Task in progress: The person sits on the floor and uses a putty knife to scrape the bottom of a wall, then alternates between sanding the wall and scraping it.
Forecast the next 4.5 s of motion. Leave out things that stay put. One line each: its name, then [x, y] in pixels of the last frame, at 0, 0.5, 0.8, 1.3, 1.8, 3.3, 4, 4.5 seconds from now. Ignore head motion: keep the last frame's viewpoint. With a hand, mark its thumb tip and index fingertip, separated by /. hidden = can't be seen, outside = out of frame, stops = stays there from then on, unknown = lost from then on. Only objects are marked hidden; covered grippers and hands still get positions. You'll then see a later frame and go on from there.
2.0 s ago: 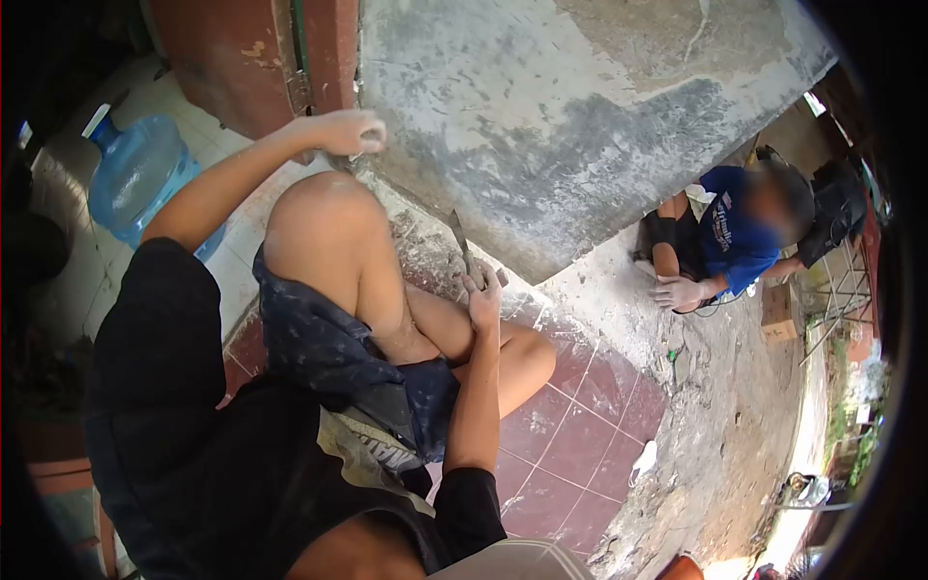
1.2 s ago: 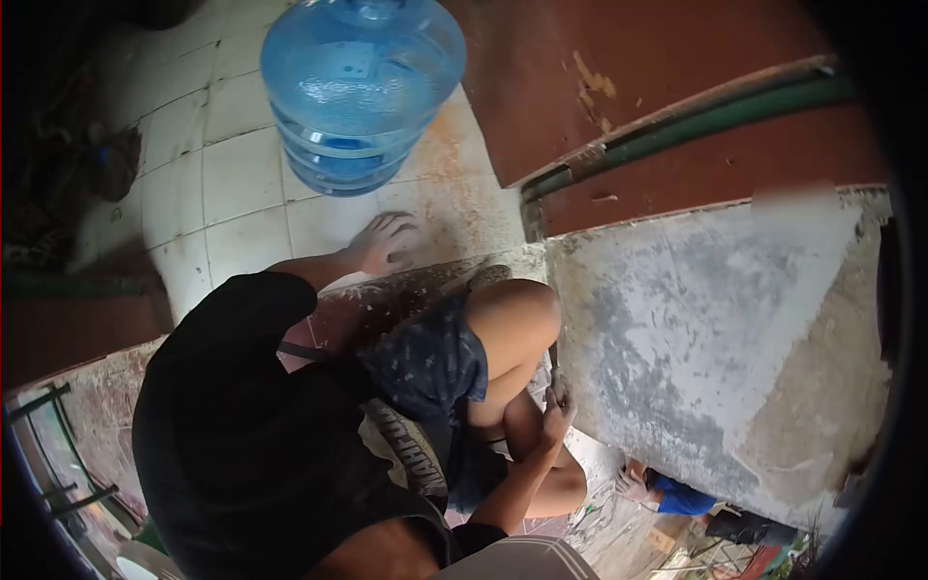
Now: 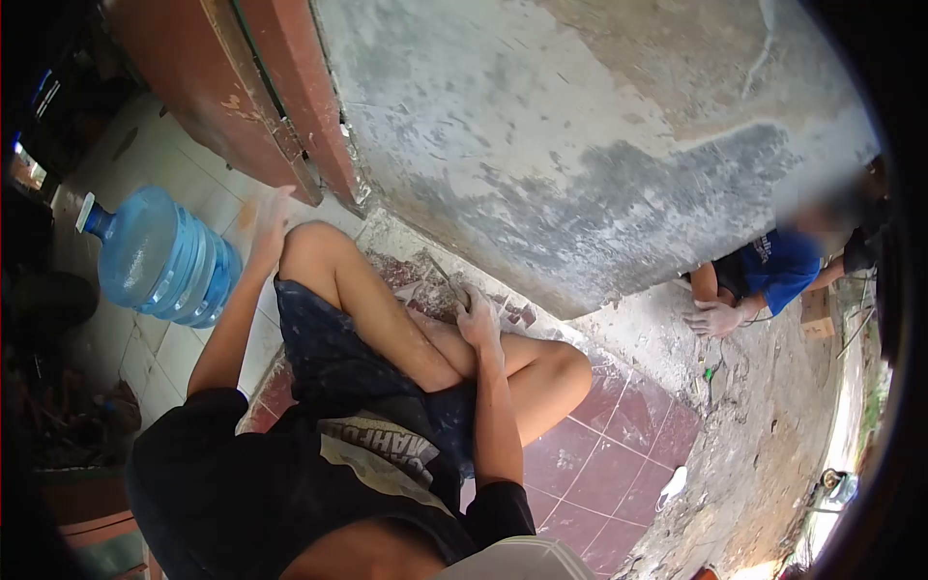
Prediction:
small folded piece of sandpaper: hidden hidden [415, 287] [431, 269] [446, 261] [487, 32] outside outside
left hand: [285, 197]/[290, 190] [415, 250]/[412, 243] [432, 242]/[436, 233] [430, 257]/[431, 247] [433, 260]/[437, 251] [430, 269]/[442, 244] [419, 284]/[422, 263] [432, 290]/[437, 267]
right hand: [456, 301]/[465, 283] [469, 290]/[478, 282] [419, 285]/[412, 270] [433, 278]/[439, 275] [447, 268]/[454, 263] [463, 100]/[488, 27] [364, 23]/outside [416, 61]/outside

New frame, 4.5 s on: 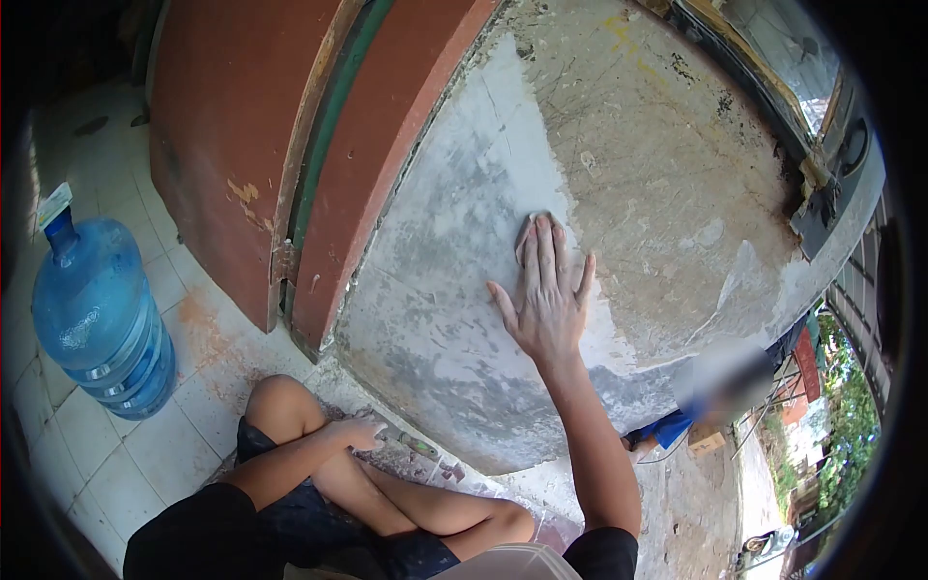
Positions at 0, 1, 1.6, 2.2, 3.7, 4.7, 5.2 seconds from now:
small folded piece of sandpaper: [536, 235] [549, 259] [547, 260] [546, 260] [520, 103] [492, 177] [504, 125]
left hand: [383, 446]/[384, 425] [375, 449]/[376, 431] [506, 528]/[546, 512] outside/[599, 562] [569, 163]/[518, 93] [514, 230]/[485, 158] [530, 179]/[499, 101]
right hand: [493, 282]/[533, 226] [511, 307]/[547, 253] unknown

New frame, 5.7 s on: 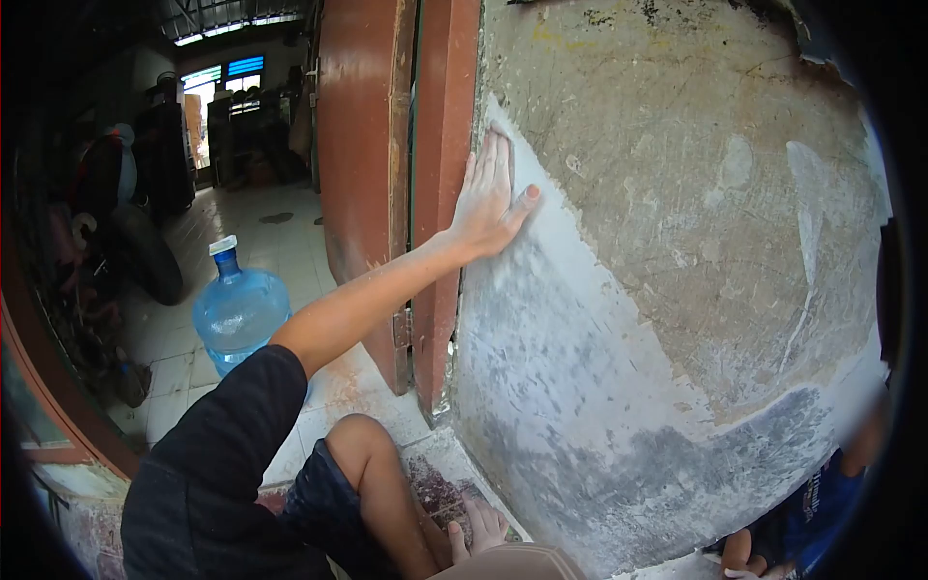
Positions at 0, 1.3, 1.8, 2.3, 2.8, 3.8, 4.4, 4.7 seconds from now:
small folded piece of sandpaper: [499, 149] [512, 158] [535, 201] [537, 226] [505, 222] [478, 317] [481, 293] [488, 227]
left hand: [539, 192]/[496, 137] [564, 205]/[510, 146] [585, 272]/[535, 194] [596, 295]/[537, 218] [542, 263]/[501, 204] [511, 349]/[478, 303] [517, 331]/[480, 278] [532, 267]/[493, 212]

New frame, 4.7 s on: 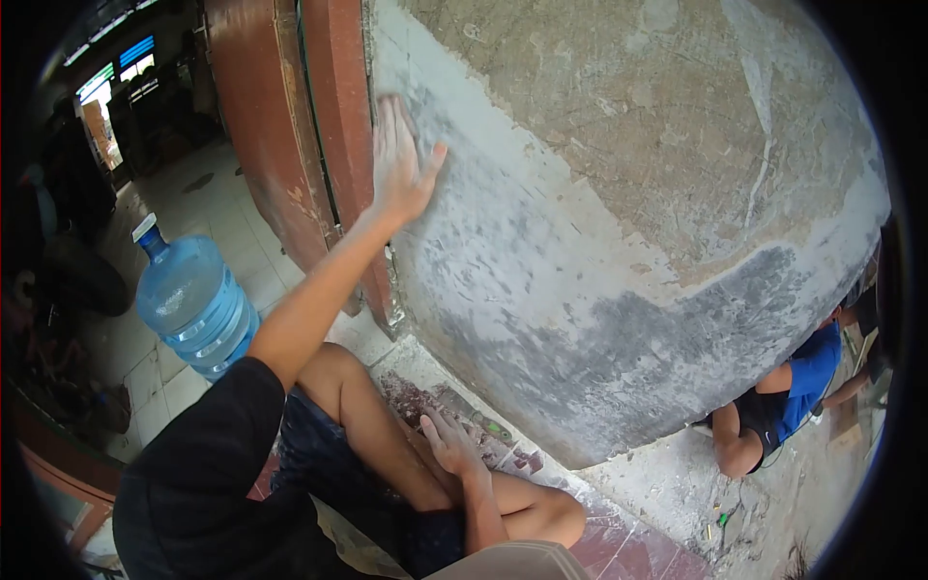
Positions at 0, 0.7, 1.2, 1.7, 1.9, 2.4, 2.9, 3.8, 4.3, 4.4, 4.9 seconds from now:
small folded piece of sandpaper: [393, 116] [453, 159] [458, 114] [449, 137] [476, 165] [454, 175] [506, 198] [512, 327] [484, 307] [483, 306] [493, 295]
left hand: [447, 146]/[396, 101] [522, 222]/[452, 146] [516, 177]/[455, 99] [499, 171]/[440, 121] [541, 226]/[476, 152] [500, 202]/[444, 156] [561, 266]/[505, 190] [530, 393]/[519, 336] [494, 369]/[496, 315] [491, 371]/[496, 317] [445, 300]/[478, 277]
right hand: [425, 422]/[430, 407] [423, 428]/[428, 413] [422, 427]/[423, 412] [422, 437]/[423, 423] [424, 422]/[426, 412] [422, 421]/[424, 414] [415, 426]/[419, 419] [423, 426]/[431, 413] [460, 416]/[468, 393] [470, 401]/[481, 374] [462, 326]/[506, 298]

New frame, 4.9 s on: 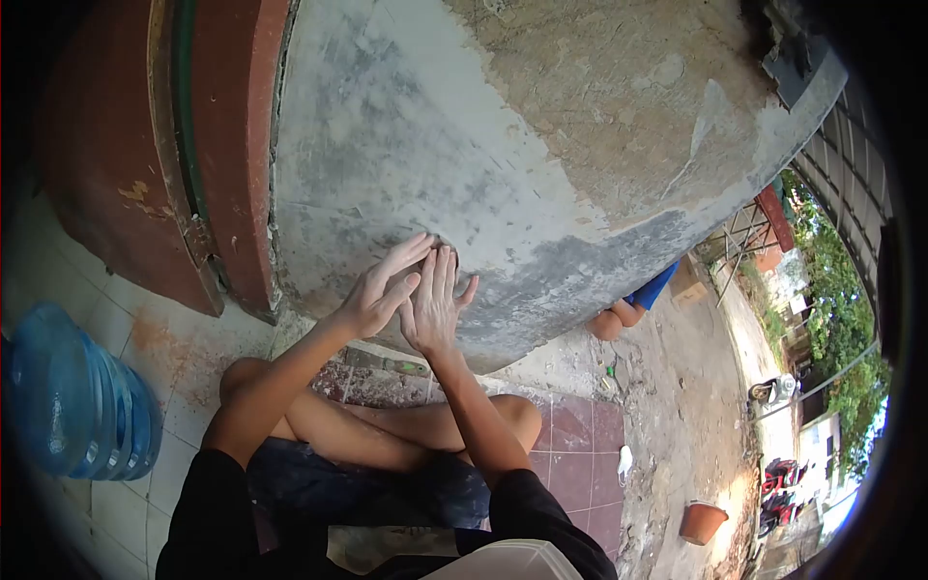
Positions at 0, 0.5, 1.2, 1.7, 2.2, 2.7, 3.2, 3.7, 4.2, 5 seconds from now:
small folded piece of sandpaper: [439, 254] [490, 244] [490, 243] [483, 261] [482, 237] [484, 229] [479, 243] [474, 257] [375, 245] [349, 234]
left hand: [414, 274]/[424, 241] [340, 300]/[334, 277] [345, 318]/[342, 300] [357, 330]/[356, 314] [366, 332]/[364, 318] [362, 332]/[363, 322] [363, 324]/[366, 319] [356, 319]/[358, 313] [333, 334]/[335, 329] [349, 336]/[350, 330]
right hand: [403, 290]/[436, 252] [434, 254]/[492, 239] [432, 262]/[486, 240] [458, 297]/[479, 260] [457, 277]/[479, 236] [472, 271]/[487, 228] unknown

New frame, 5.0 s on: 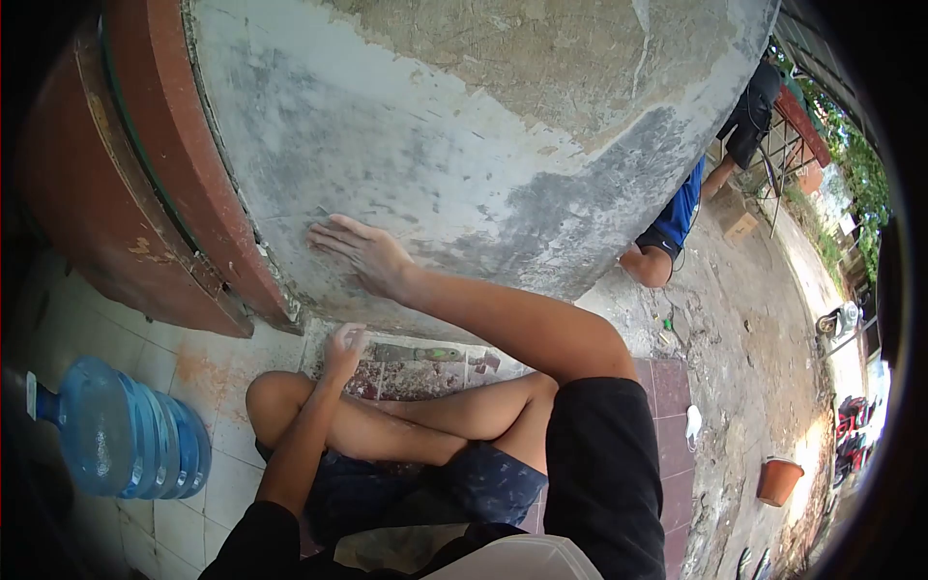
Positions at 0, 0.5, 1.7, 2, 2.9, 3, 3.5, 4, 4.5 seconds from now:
small folded piece of sandpaper: [325, 233] [464, 234] [450, 233] [342, 231] [334, 241] [309, 242] [426, 243] [342, 241] [416, 241]
left hand: [362, 332]/[364, 327] [368, 334]/[370, 330] [383, 331]/[386, 327] [375, 333]/[375, 329] [378, 322]/[380, 320] [371, 326]/[373, 324] [378, 328]/[380, 325] [379, 327]/[381, 325] [372, 336]/[373, 332]
right hand: [346, 275]/[309, 240] [488, 277]/[460, 236] [473, 280]/[445, 236] [366, 271]/[337, 232] [359, 274]/[326, 242] [332, 274]/[299, 245] [460, 281]/[424, 247] [371, 276]/[333, 244] [447, 276]/[412, 245]

